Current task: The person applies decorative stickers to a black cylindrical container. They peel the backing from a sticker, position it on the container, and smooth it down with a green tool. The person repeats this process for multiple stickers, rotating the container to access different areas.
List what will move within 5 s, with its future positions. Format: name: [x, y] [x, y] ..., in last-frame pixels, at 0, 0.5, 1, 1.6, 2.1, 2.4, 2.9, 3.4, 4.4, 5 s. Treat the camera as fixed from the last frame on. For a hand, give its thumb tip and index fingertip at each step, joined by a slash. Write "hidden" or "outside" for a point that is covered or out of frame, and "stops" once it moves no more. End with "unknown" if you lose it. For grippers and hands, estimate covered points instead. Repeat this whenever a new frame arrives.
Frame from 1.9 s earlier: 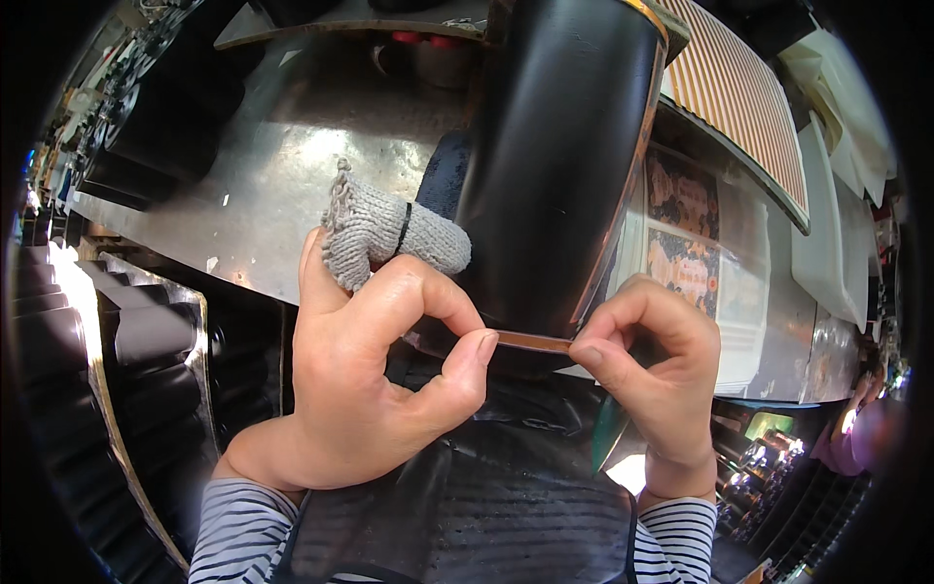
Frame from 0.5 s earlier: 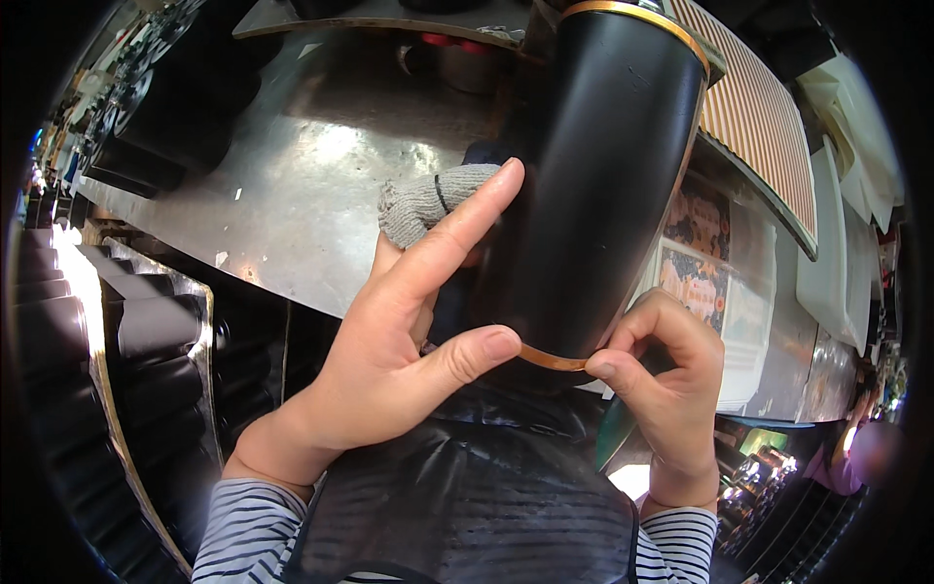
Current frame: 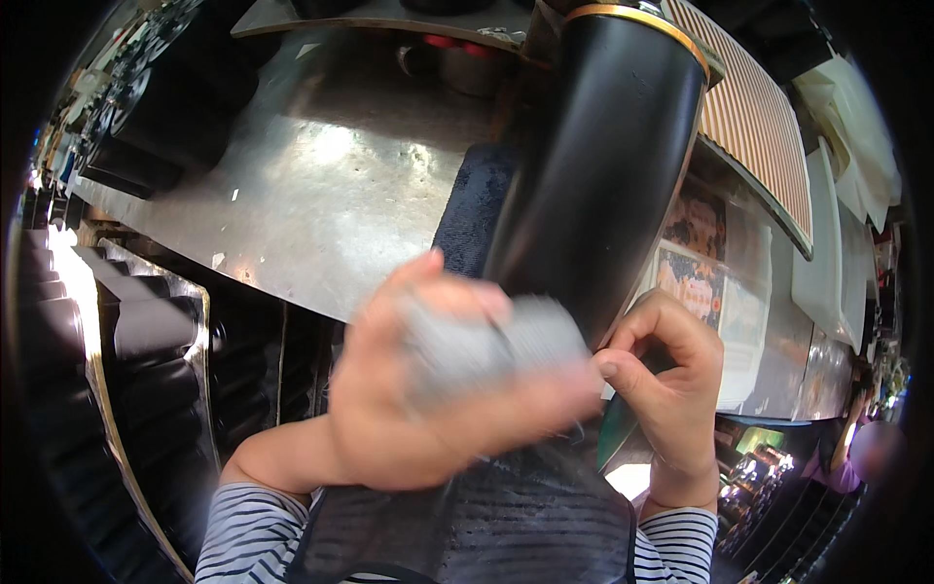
black cylindrical bottle: [598, 175] [598, 175] [588, 188] [589, 197] [589, 203] [594, 211] [597, 205] [590, 210] [596, 204] [581, 195]
thin gold sticker strip: [561, 360] [568, 360] [528, 357] [513, 359] [554, 360] [543, 356] [536, 353] [572, 358] [521, 349] [513, 355]
green squeegee: [613, 428] [620, 426] [630, 431] [642, 418] [632, 411] [633, 407] [647, 433] [642, 423] hidden [639, 419]
left hand: [505, 404]/[560, 359] [483, 401]/[530, 368] [519, 331]/[504, 197] [484, 402]/[541, 402] [457, 381]/[500, 342] [451, 384]/[488, 339] [530, 345]/[546, 196] [483, 399]/[539, 375] [556, 360]/[480, 182] [528, 396]/[571, 379]
right hand: [577, 362]/[616, 354] [596, 346]/[614, 348] [586, 362]/[603, 351] [632, 320]/[609, 334] [625, 310]/[608, 330] [625, 307]/[611, 331] [611, 363]/[615, 355] [601, 357]/[608, 351] [604, 371]/[616, 362] [606, 352]/[607, 347]

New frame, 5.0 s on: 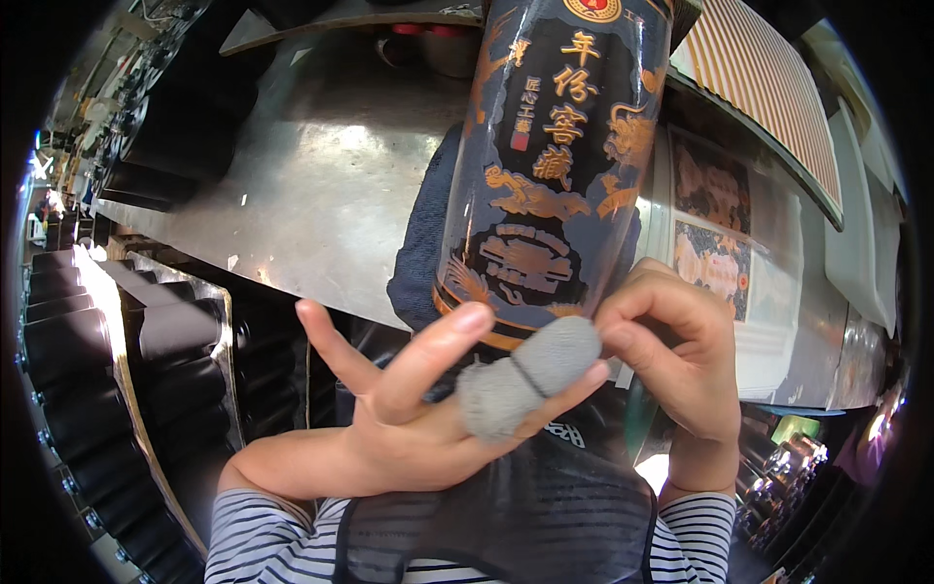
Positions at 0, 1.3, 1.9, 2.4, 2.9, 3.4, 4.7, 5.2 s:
black cylindrical bottle: [552, 161] [555, 168] [552, 162] [567, 170] [559, 162] [555, 155] [530, 155] [558, 147]
thin gold sticker strip: [499, 340] [561, 351] [512, 340] [511, 356] [513, 338] [521, 353] [489, 344] [536, 342]
green squeegee: [638, 413] [640, 407] [621, 432] [645, 412] [621, 426] hidden [623, 426] [645, 385]
left hand: [522, 385]/[565, 366] [493, 410]/[526, 387] [468, 347]/[443, 250] [506, 390]/[564, 372] [459, 344]/[454, 273] [527, 381]/[592, 358] [462, 327]/[420, 214] [490, 377]/[505, 273]
right hand: [599, 336]/[602, 330] [617, 309]/[604, 327] [581, 348]/[598, 340] [627, 319]/[605, 323] [572, 349]/[597, 337] [614, 346]/[609, 337] [569, 363]/[584, 348] [587, 368]/[605, 338]

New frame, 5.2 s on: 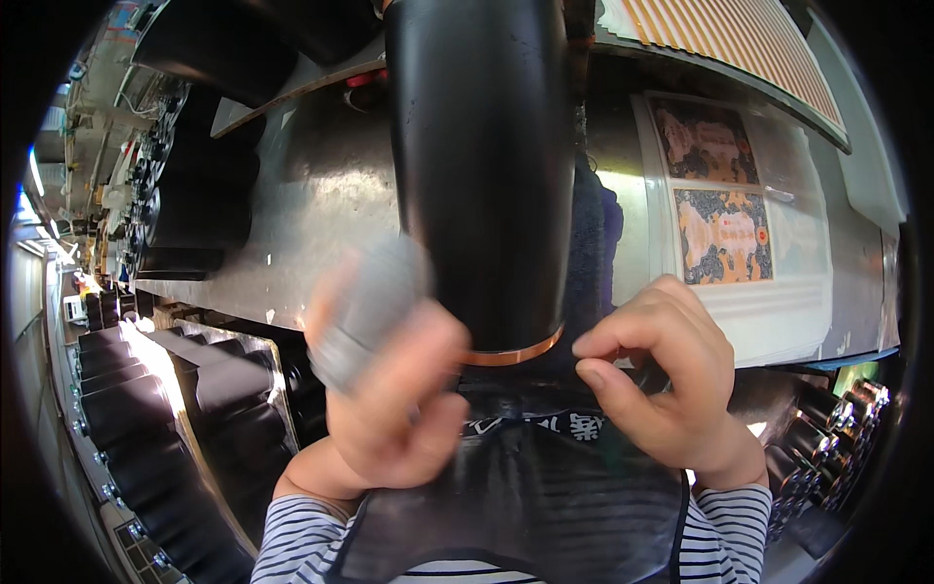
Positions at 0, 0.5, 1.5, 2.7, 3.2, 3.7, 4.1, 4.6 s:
thin gold sticker strip: [504, 356] [490, 365] [484, 359] [477, 366] [473, 361] [479, 361] [481, 358] [475, 344]
green squeegee: [636, 380] [640, 371] [692, 315] [614, 359] [599, 389] [600, 396] [656, 345] [665, 324]
left hand: [477, 392]/[446, 303] [532, 392]/[386, 182] [511, 363]/[402, 162] [502, 345]/[378, 192] [511, 335]/[385, 182] [525, 352]/[363, 169] [478, 402]/[363, 232] [478, 351]/[367, 209]
right hand: [576, 371]/[583, 339] [565, 389]/[584, 272] [714, 282]/[683, 255] [626, 349]/[643, 326] [599, 387]/[624, 351] [610, 390]/[631, 353] [674, 342]/[697, 313] [676, 336]/[679, 292]

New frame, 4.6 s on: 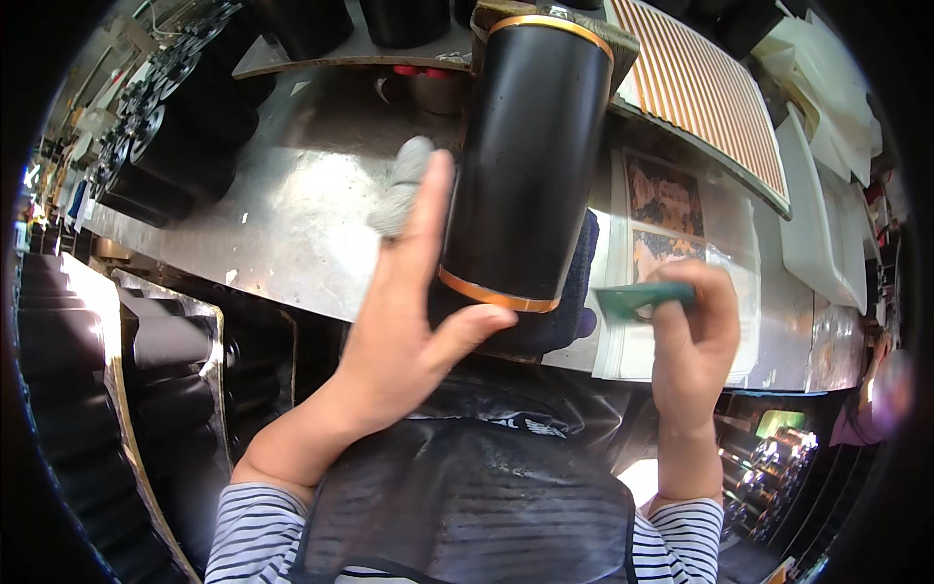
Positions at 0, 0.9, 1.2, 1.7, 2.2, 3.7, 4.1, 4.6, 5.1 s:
black cylindrical bottle: [525, 161] [504, 246] [716, 458] [715, 471] hidden hidden hidden hidden hidden
green squeegee: [639, 301] [618, 246] [717, 527] [730, 458] [733, 423] [725, 293] [729, 241] [765, 273] [807, 248]
black cylindrical bottle: hidden hidden hidden hidden hidden [517, 161] [544, 142] [532, 146] [516, 85]
dragon label decal: [665, 196] [665, 196] [665, 196] [665, 196] [665, 196] [671, 217] [678, 231] [731, 209] [619, 206]
left hand: [494, 307]/[423, 170] [314, 214]/[320, 153] [535, 173]/[570, 82] [328, 71]/[343, 47] [550, 124]/[603, 99] [462, 115]/[426, 91] [549, 129]/[458, 96] [526, 129]/[465, 56] [354, 110]/[480, 127]
right hand: [648, 310]/[651, 278] [583, 124]/[594, 106] [768, 471]/[759, 462] [729, 479]/[728, 481] [765, 400]/[761, 398] [726, 251]/[726, 234] [717, 209]/[725, 194] [770, 220]/[772, 205] [715, 109]/[702, 128]

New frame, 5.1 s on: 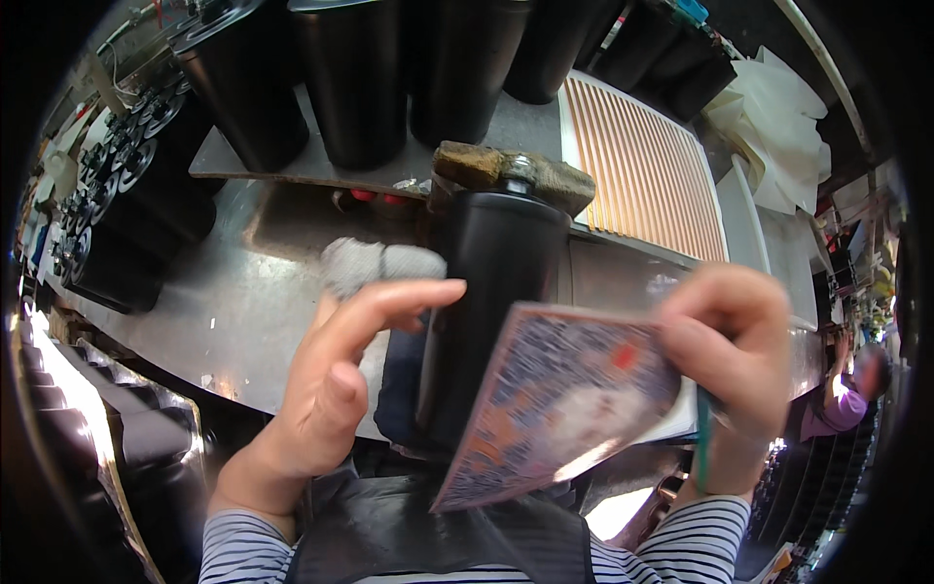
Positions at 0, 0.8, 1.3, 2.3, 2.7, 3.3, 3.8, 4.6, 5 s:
green squeegee: [703, 435] [599, 342] [547, 468] [541, 408] [550, 409] [551, 429] [559, 376] [551, 417] [368, 494]
black cylindrical bottle: [482, 299] [482, 299] [483, 324] [498, 299] [493, 299] [487, 321] [469, 306] [477, 320] [466, 334]
dragon label decal: [562, 394] [498, 316] [494, 313] [494, 319] [488, 315] [490, 324] [484, 320] [500, 323] [490, 342]
left hand: [357, 384]/[445, 309] [436, 256]/[427, 283] [481, 433]/[414, 251] [477, 312]/[434, 214] [454, 345]/[405, 219] [420, 450]/[427, 263] [477, 383]/[430, 211] [483, 444]/[429, 294] [367, 386]/[370, 320]
right hand: [654, 324]/[641, 324] [572, 253]/[570, 267] [522, 410]/[535, 414] [508, 391]/[555, 245] [517, 403]/[565, 240] [524, 454]/[564, 258] [522, 430]/[560, 252] [586, 376]/[584, 318] [513, 374]/[481, 351]

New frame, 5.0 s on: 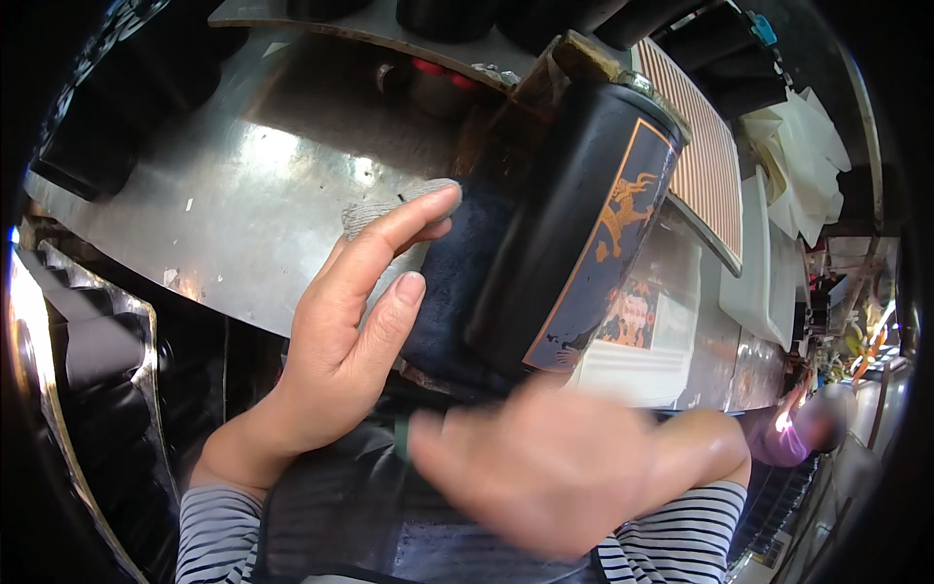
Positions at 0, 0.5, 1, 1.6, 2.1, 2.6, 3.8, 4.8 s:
green squeegee: [404, 438] [743, 123] [552, 442] [620, 233] [577, 402] [716, 186] [510, 412] [721, 323]
black cylindrical bottle: [576, 234] [576, 234] [583, 232] [575, 235] [569, 225] [556, 226] [572, 224] [546, 239]
dragon label decal: [606, 248] [606, 248] [595, 240] [580, 236] [574, 229] [554, 231] [593, 242] [545, 236]
left hand: [419, 283]/[439, 196] [437, 358]/[447, 228] [491, 363]/[476, 214] [501, 361]/[463, 200] [503, 351]/[470, 202] [476, 346]/[452, 201] [475, 358]/[495, 202] [419, 187]/[470, 125]
right hand: [617, 294]/[602, 255] [674, 224]/[678, 184] [609, 357]/[605, 340] [643, 325]/[638, 291] [636, 344]/[633, 314] [638, 277]/[653, 256] [582, 343]/[568, 325] [736, 276]/[743, 268]

